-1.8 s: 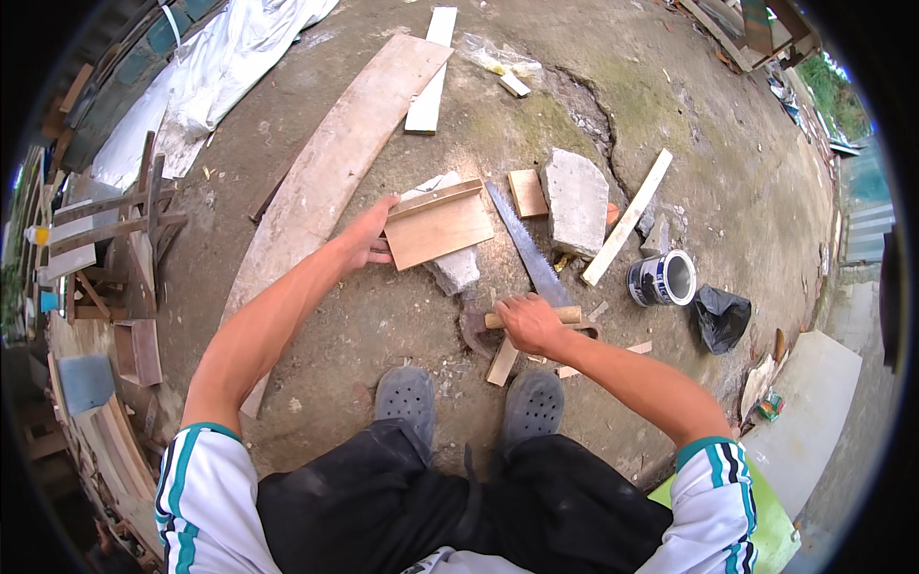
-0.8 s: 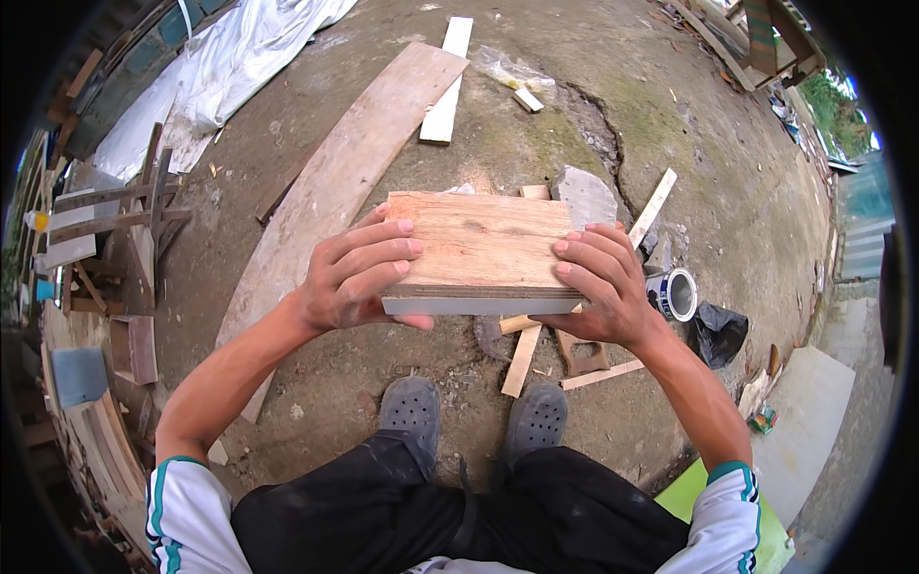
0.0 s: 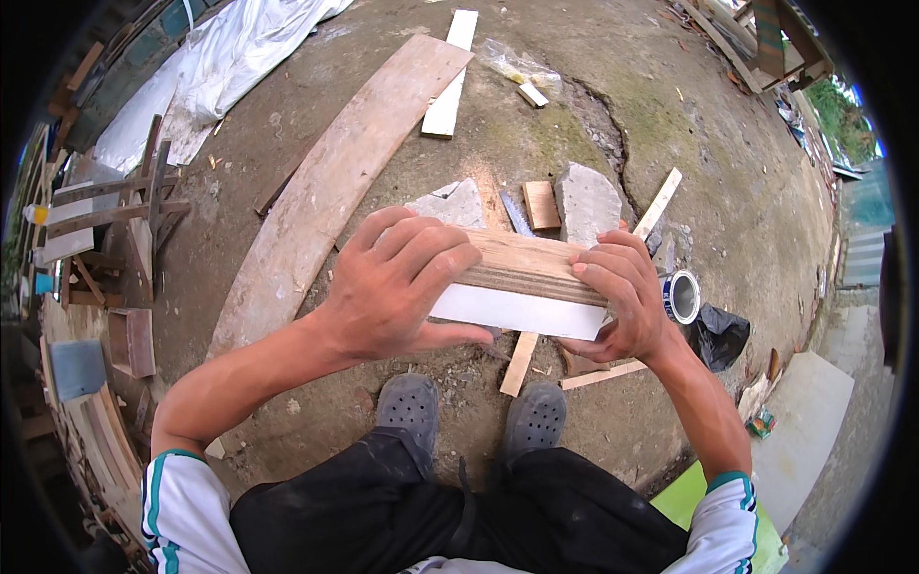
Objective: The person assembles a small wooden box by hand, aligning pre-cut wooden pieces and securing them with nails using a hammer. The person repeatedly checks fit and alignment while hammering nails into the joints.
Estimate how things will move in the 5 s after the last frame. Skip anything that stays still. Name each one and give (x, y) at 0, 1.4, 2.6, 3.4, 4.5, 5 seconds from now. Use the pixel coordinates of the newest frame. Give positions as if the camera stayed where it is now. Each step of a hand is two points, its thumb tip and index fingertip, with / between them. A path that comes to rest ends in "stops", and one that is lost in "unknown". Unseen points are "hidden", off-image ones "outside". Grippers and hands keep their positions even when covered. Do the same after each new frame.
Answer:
L-shaped plywood box assembly: (510, 281) (461, 231) (459, 231) (451, 238) (457, 228) (457, 230)
claw hammer with wooden handle: hidden (525, 321) (502, 200) (462, 224) (536, 224) (541, 315)
left hand: (479, 329)/(476, 255) (445, 217)/(430, 204) (434, 231)/(426, 216) (418, 242)/(407, 218) (417, 249)/(392, 231) (418, 210)/(404, 201)
right hand: (559, 325)/(575, 272) (524, 334)/(531, 315) (495, 198)/(505, 228) (457, 221)/(478, 247) (532, 212)/(536, 246) (541, 326)/(558, 309)

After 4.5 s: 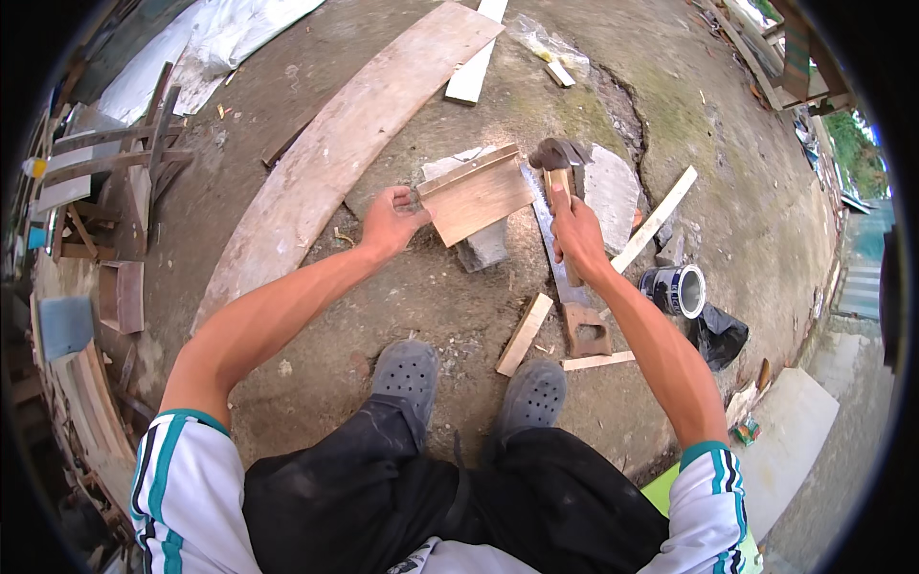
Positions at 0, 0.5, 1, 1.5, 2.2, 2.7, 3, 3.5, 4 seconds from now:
L-shaped plywood box assembly: (474, 195) (475, 197) (497, 197) (509, 220) (488, 231) (435, 252) (435, 249) (479, 243) (476, 213)
claw hammer with wooden handle: (560, 198) (551, 292) stops
left hand: (432, 212)/(406, 192) (438, 172)/(422, 163) (457, 182)/(458, 160) (451, 187)/(468, 165) (441, 202)/(466, 177) (433, 253)/(413, 222) (436, 233)/(410, 231) (439, 203)/(452, 218) (434, 176)/(456, 192)
right hand: (554, 187)/(553, 222) (549, 304)/(567, 289) (556, 226)/(573, 192) (544, 260)/(564, 171) (544, 235)/(531, 195) (479, 219)/(460, 195) (472, 217)/(457, 191) (509, 186)/(511, 168) (562, 136)/(541, 154)

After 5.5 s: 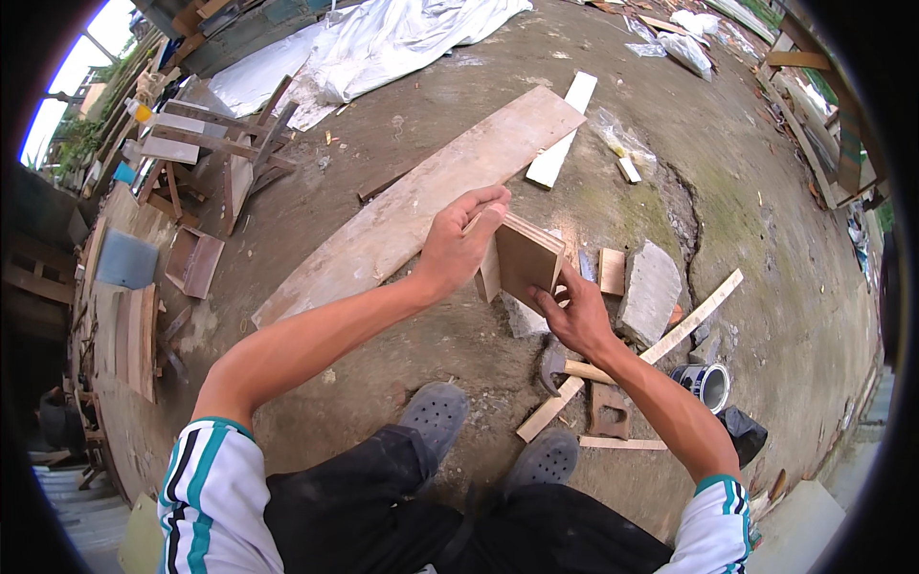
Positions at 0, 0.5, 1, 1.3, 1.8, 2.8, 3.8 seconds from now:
L-shaped plywood box assembly: (521, 261) (500, 253) (494, 254) (515, 246) (506, 186) (501, 212) (527, 205)
left hand: (499, 207)/(503, 195) (470, 191)/(487, 188) (465, 188)/(483, 195) (490, 177)/(498, 186) (441, 135)/(464, 146) (474, 147)/(455, 170) (488, 142)/(477, 173)
right hand: (537, 292)/(541, 258) (513, 283)/(518, 239) (505, 282)/(515, 241) (537, 245)/(541, 229) (516, 274)/(535, 243) (535, 244)/(560, 245) (598, 224)/(583, 224)

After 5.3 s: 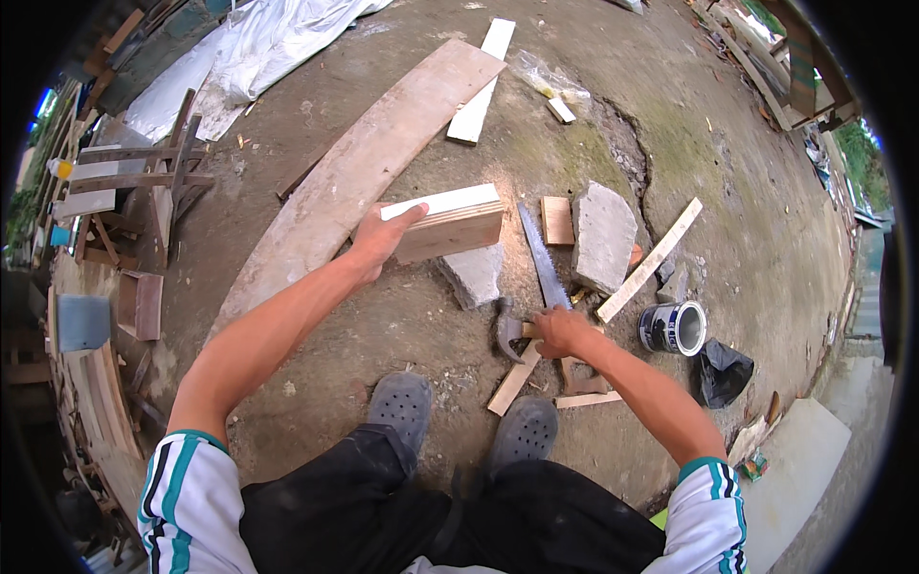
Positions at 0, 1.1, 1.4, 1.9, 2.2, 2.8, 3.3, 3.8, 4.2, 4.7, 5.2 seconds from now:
L-shaped plywood box assembly: (445, 222) (460, 225) (463, 224) (456, 227) (447, 227) (453, 232) (459, 246) (469, 256) (460, 238) (467, 238) (473, 248)
claw hammer with wooden handle: (538, 331) (546, 238) (549, 239) (562, 281) (546, 323) (538, 344) stops
left hand: (426, 208)/(399, 209) (451, 245)/(430, 206) (449, 244)/(431, 204) (440, 211)/(436, 216) (428, 234)/(429, 224) (428, 256)/(431, 232) (436, 267)/(439, 248) (445, 283)/(444, 257) (422, 270)/(435, 248) (436, 252)/(403, 223) (454, 249)/(428, 204)
right hand: (542, 341)/(542, 323) (530, 222)/(542, 240) (530, 221)/(543, 233) (548, 274)/(564, 280) (537, 322)/(554, 314) (531, 289)/(543, 270) (497, 223)/(511, 210) (505, 233)/(516, 220) (508, 275)/(513, 254) (497, 294)/(504, 279) (496, 301)/(499, 286)

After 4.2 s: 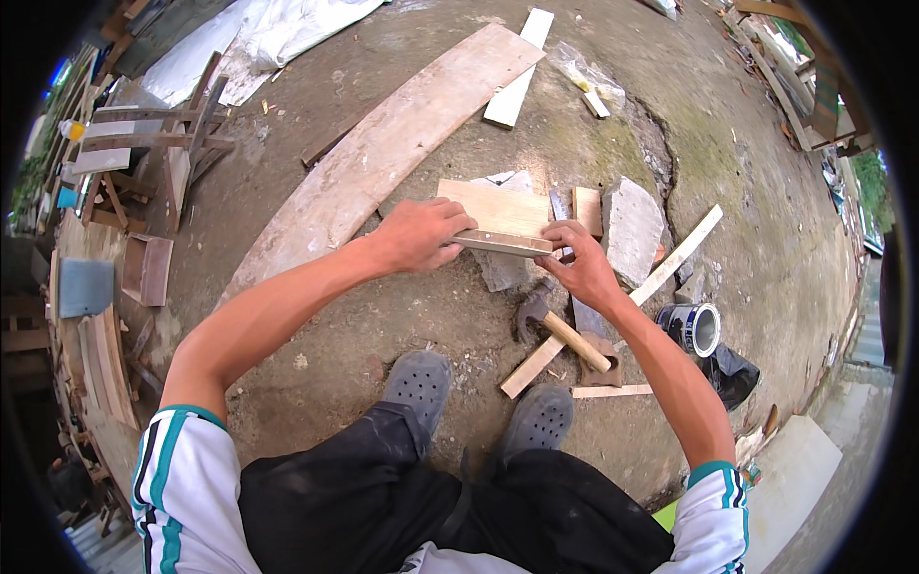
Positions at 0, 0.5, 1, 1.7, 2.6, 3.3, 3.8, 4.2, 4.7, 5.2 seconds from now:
L-shaped plywood box assembly: (497, 218) (503, 219) (510, 229) (513, 234) (517, 229) (518, 230) (517, 229) (513, 220) stops
claw hammer with wooden handle: (561, 331) (561, 331) (561, 331) (564, 326) (541, 333) (515, 345) stops
short wooden strip with one white face: (533, 364) (533, 364) (533, 364) (533, 364) (533, 364) (540, 366) (554, 352) (570, 269) (519, 297) (514, 290)
left hand: (454, 248)/(469, 226) (467, 231)/(433, 200) (487, 230)/(461, 182) (495, 237)/(473, 191) (483, 223)/(492, 193) (471, 231)/(477, 204) (462, 239)/(473, 206) (480, 252)/(476, 227) (523, 272)/(520, 256) (511, 263)/(521, 259)
right hand: (539, 260)/(546, 240) (526, 278)/(533, 264) (525, 285)/(528, 270) (544, 334)/(561, 318) (518, 325)/(531, 337) (561, 346)/(553, 333) (575, 351)/(575, 333) (587, 285)/(596, 265) (515, 318)/(533, 314) (503, 302)/(520, 286)

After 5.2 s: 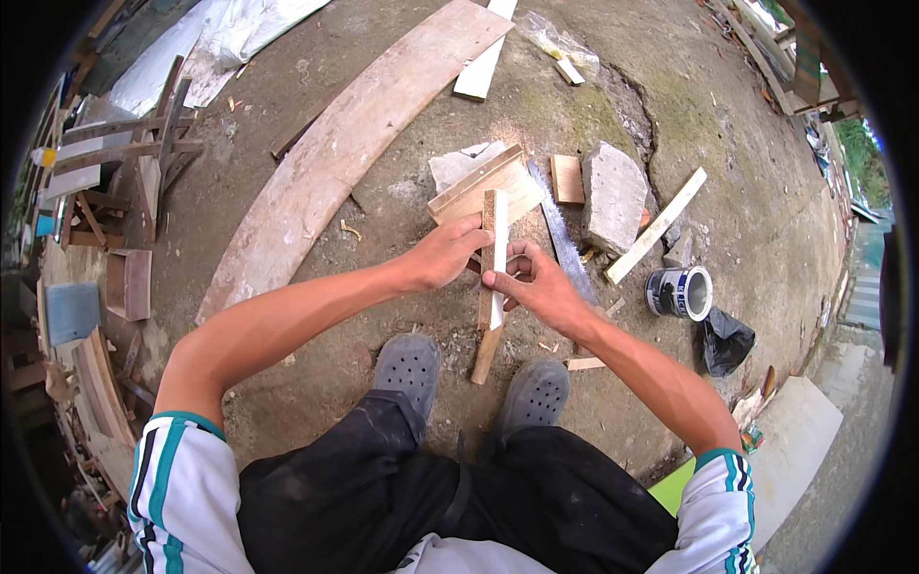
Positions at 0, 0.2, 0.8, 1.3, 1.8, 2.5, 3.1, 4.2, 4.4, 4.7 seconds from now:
L-shaped plywood box assembly: (481, 187) (481, 187) (481, 187) (494, 195) stops
short wooden strip with one white face: (492, 260) (502, 262) (502, 237) (504, 224) (511, 211) stops
left hand: (491, 236)/(501, 231) (492, 235)/(500, 229) (469, 202)/(482, 215) (470, 201)/(470, 185) (457, 264)/(478, 225) (456, 259)/(467, 232) stops
right hand: (486, 277)/(502, 259) (489, 283)/(508, 265) (530, 259)/(525, 237) (533, 224)/(516, 206) (554, 204)/(548, 174) (550, 185)/(544, 188) (548, 191)/(546, 192) (544, 190)/(544, 193) (540, 194)/(543, 194) (531, 198)/(543, 193)

